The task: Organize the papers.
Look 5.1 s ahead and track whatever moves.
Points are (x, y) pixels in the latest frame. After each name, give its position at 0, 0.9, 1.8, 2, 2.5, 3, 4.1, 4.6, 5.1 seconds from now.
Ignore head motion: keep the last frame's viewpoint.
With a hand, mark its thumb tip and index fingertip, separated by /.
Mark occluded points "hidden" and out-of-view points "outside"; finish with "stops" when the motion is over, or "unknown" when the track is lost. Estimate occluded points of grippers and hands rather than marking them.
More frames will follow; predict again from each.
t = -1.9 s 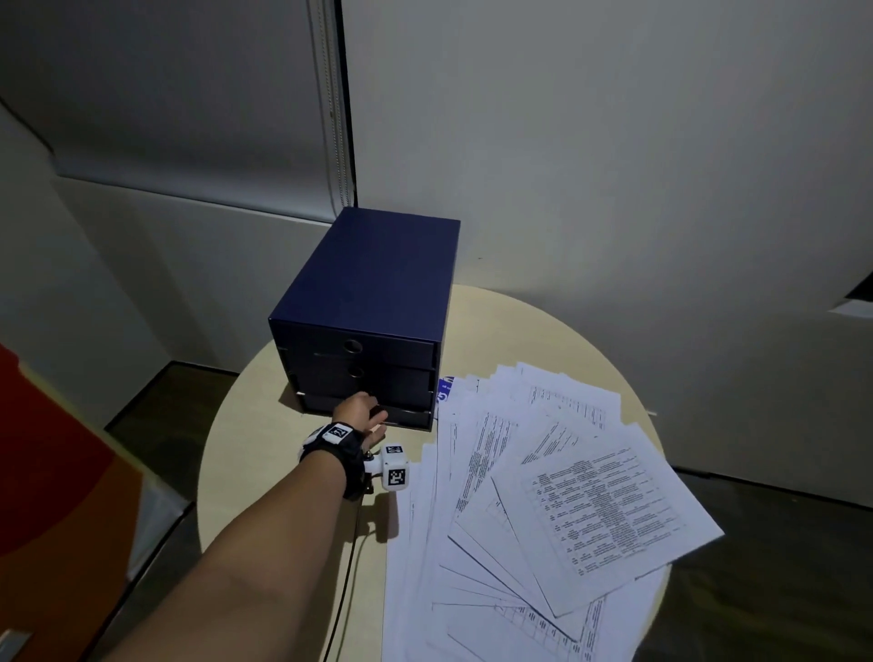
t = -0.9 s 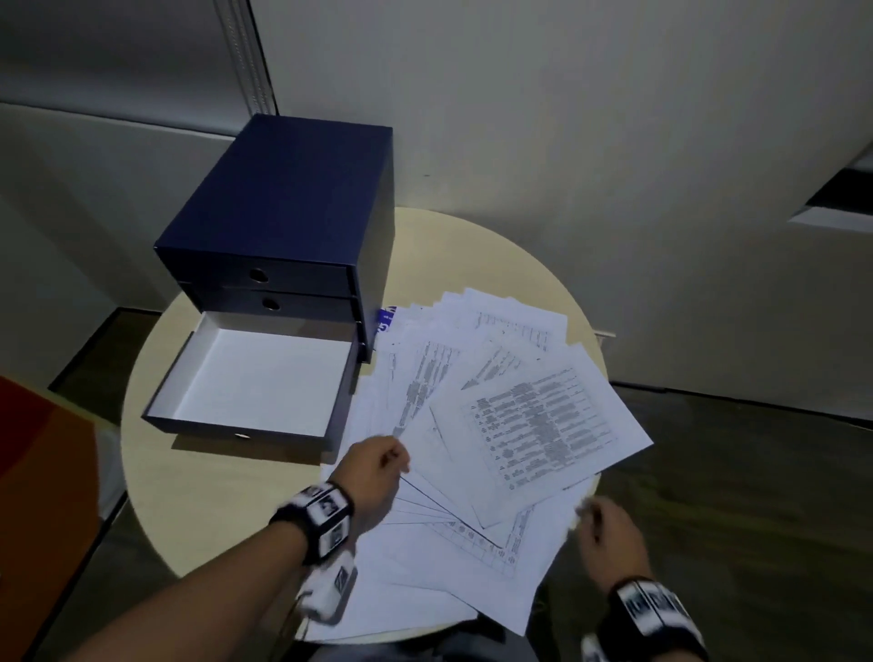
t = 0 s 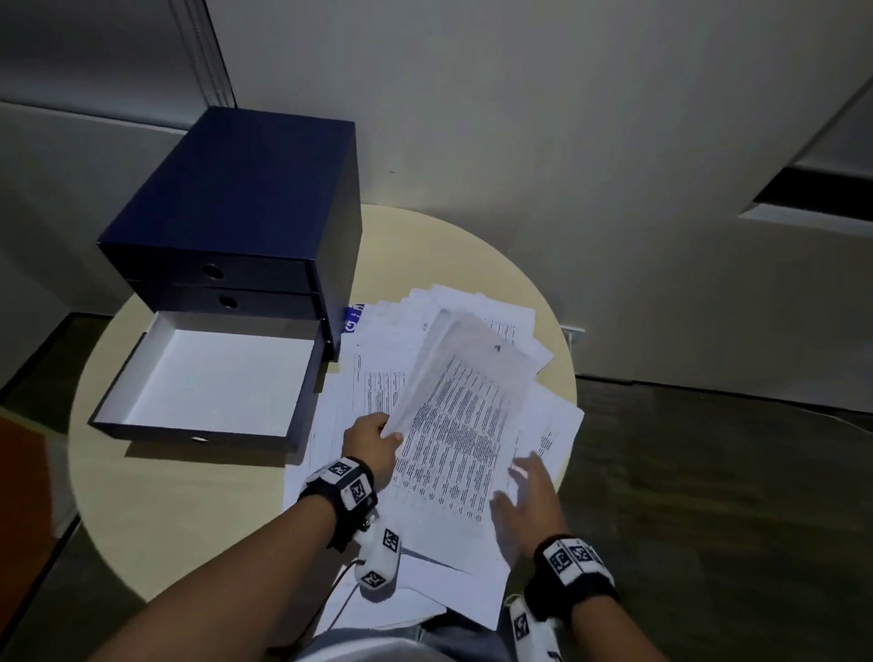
stack of printed white papers: (450, 437) (452, 445) (429, 417) (427, 388) (442, 409) (440, 388) (429, 455) (439, 452) (454, 437)
left hand: (394, 432)/(398, 437) (370, 447)/(347, 428) (307, 320)/(306, 312) (341, 353)/(342, 347) (379, 399)/(354, 362) (378, 411)/(364, 383) (341, 465)/(340, 464) (340, 468)/(332, 466) (351, 469)/(325, 471)
right hand: (494, 490)/(509, 458) (506, 495)/(539, 498) (502, 497)/(514, 487) (498, 488)/(507, 479) (515, 427)/(498, 438) (478, 441)/(488, 430) (486, 510)/(512, 504) (601, 486)/(597, 483) (567, 447)/(561, 438)

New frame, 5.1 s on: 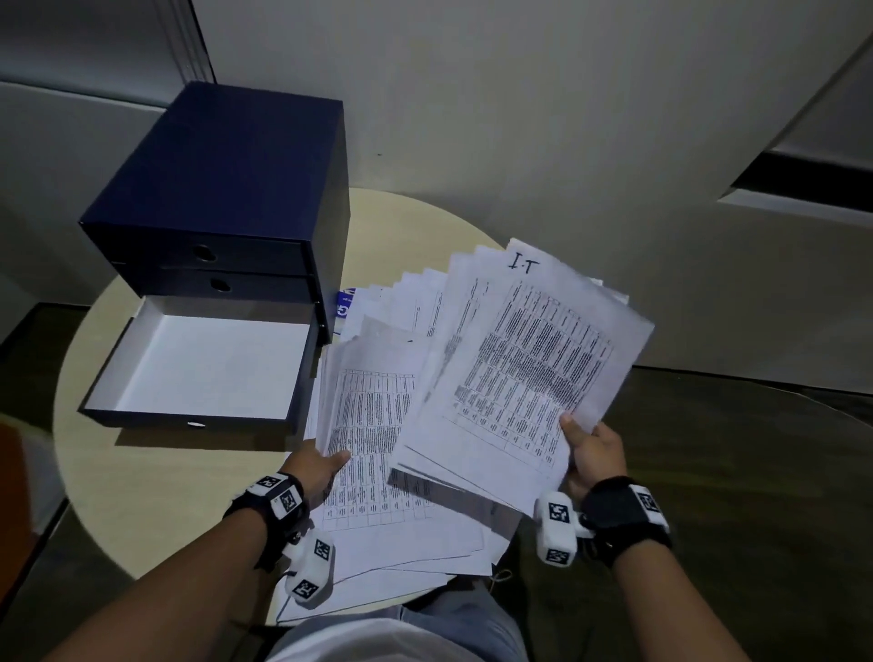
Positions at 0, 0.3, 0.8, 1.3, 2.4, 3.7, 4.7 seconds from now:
stack of printed white papers: (450, 416) (430, 425) (418, 446) (414, 449) (405, 450) (421, 428) (423, 438)
left hand: (349, 451)/(323, 454) (344, 426)/(323, 443) (352, 448)/(317, 464) (349, 452)/(321, 465) (345, 449)/(315, 451) (369, 430)/(367, 436) (331, 448)/(331, 445)
right hand: (562, 421)/(556, 413) (494, 430)/(501, 428) (510, 445)/(525, 439) (514, 434)/(514, 437) (650, 387)/(647, 390) (486, 463)/(506, 445) (485, 475)/(504, 478)

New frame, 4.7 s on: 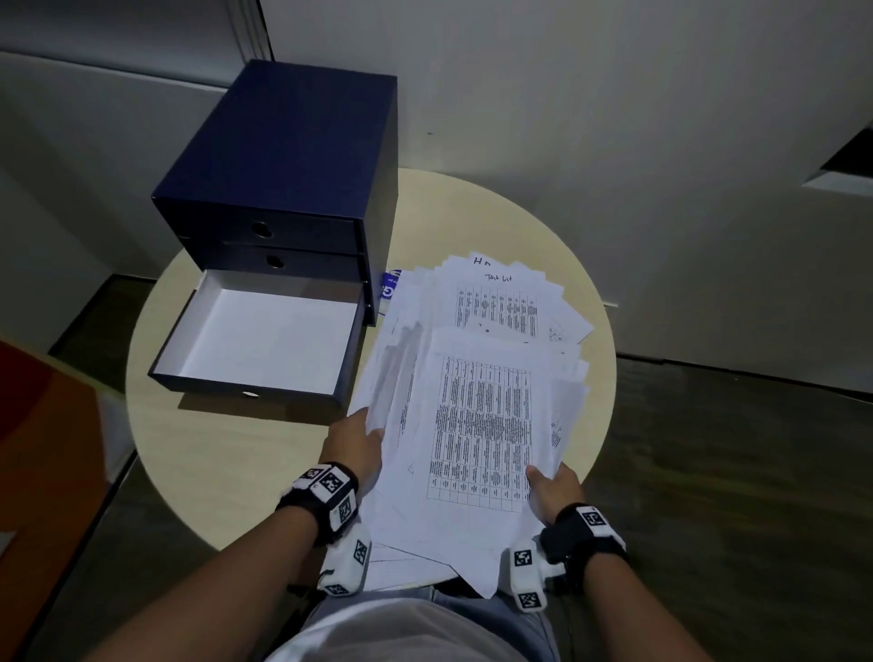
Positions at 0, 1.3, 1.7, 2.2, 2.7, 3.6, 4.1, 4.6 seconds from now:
stack of printed white papers: (464, 423) (467, 406) (482, 314) (480, 359) (445, 420) (458, 430) stops
left hand: (375, 426)/(375, 423) (415, 395)/(385, 373) (422, 336)/(413, 314) (407, 378)/(412, 373) (360, 441)/(359, 453) stops
right hand: (525, 465)/(544, 469) (521, 450)/(519, 434) (545, 375)/(562, 396) (517, 382)/(527, 389) (507, 463)/(542, 457) (595, 484)/(597, 487) (536, 499)/(573, 479) (564, 482)/(567, 471)

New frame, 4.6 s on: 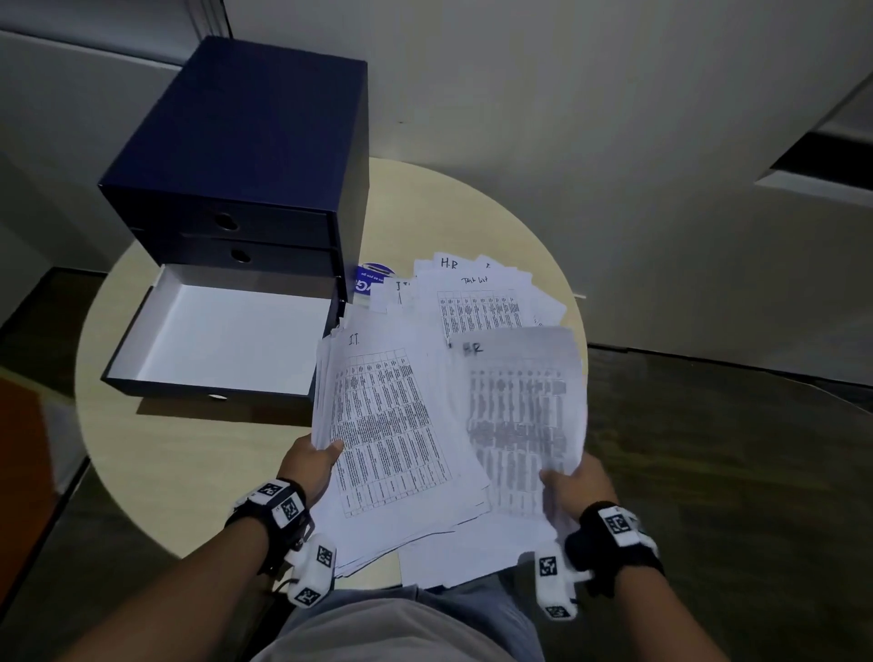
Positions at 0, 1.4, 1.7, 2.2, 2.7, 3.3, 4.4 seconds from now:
stack of printed white papers: (430, 423) (423, 428) (422, 426) (421, 427) (426, 416) (423, 419) (455, 394)
left hand: (340, 437)/(331, 447) (357, 451)/(339, 447) (356, 450)/(340, 447) (356, 452)/(341, 446) (343, 411)/(321, 433) (353, 445)/(339, 449) (353, 447)/(337, 450)
right hand: (541, 473)/(543, 461) (522, 397)/(553, 381) (520, 385)/(541, 382) (596, 365)/(601, 361) (476, 452)/(490, 468) (520, 403)/(526, 408) (578, 358)/(578, 349)

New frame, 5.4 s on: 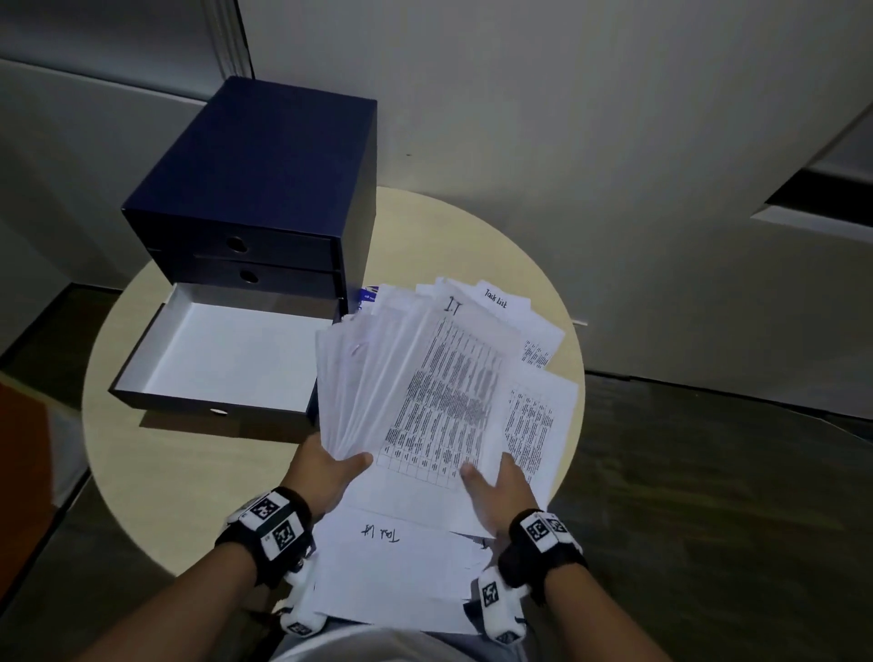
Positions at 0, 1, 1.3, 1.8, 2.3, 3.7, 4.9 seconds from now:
stack of printed white papers: (436, 410) (486, 399) (525, 430) (537, 484) (559, 491) (532, 487) (501, 479)
left hand: (370, 455)/(355, 435) (412, 412)/(433, 389) (415, 420)/(417, 397) (390, 488)/(381, 439) (409, 464)/(378, 414) (440, 395)/(439, 380) (407, 394)/(377, 379)
right hand: (463, 460)/(503, 448) (513, 414)/(534, 447) (570, 452)/(578, 464) (588, 515)/(607, 548) (612, 536)/(623, 573) (577, 537)/(593, 559) (549, 529)/(562, 536)

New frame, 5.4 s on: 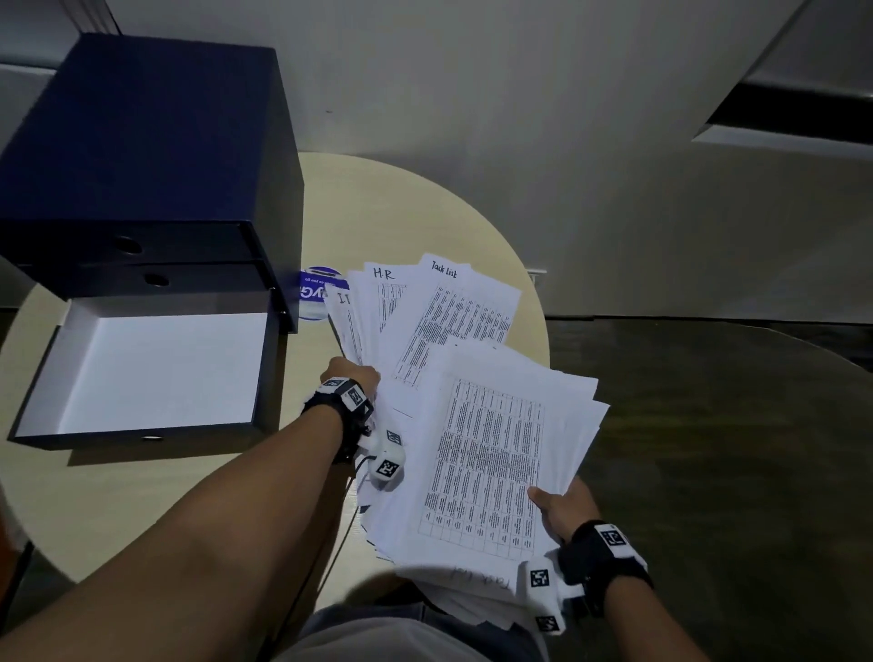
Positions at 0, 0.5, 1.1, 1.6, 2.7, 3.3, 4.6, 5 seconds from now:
stack of printed white papers: (471, 450) (444, 424) (436, 432) (434, 464) (441, 461) (477, 303) (469, 340) (483, 305)
left hand: (371, 375)/(359, 377) (329, 239)/(324, 231) (361, 426)/(354, 425) (362, 427)/(369, 412) (394, 431)/(372, 390) (391, 324)/(368, 288) (395, 345)/(388, 297) (394, 310)/(384, 264)
right hand: (530, 491)/(536, 474) (493, 455)/(505, 440) (498, 433)/(509, 433) (495, 446)/(524, 439) (491, 466)/(502, 450) (522, 369)/(525, 352) (513, 372)/(509, 361) (509, 336)/(513, 353)

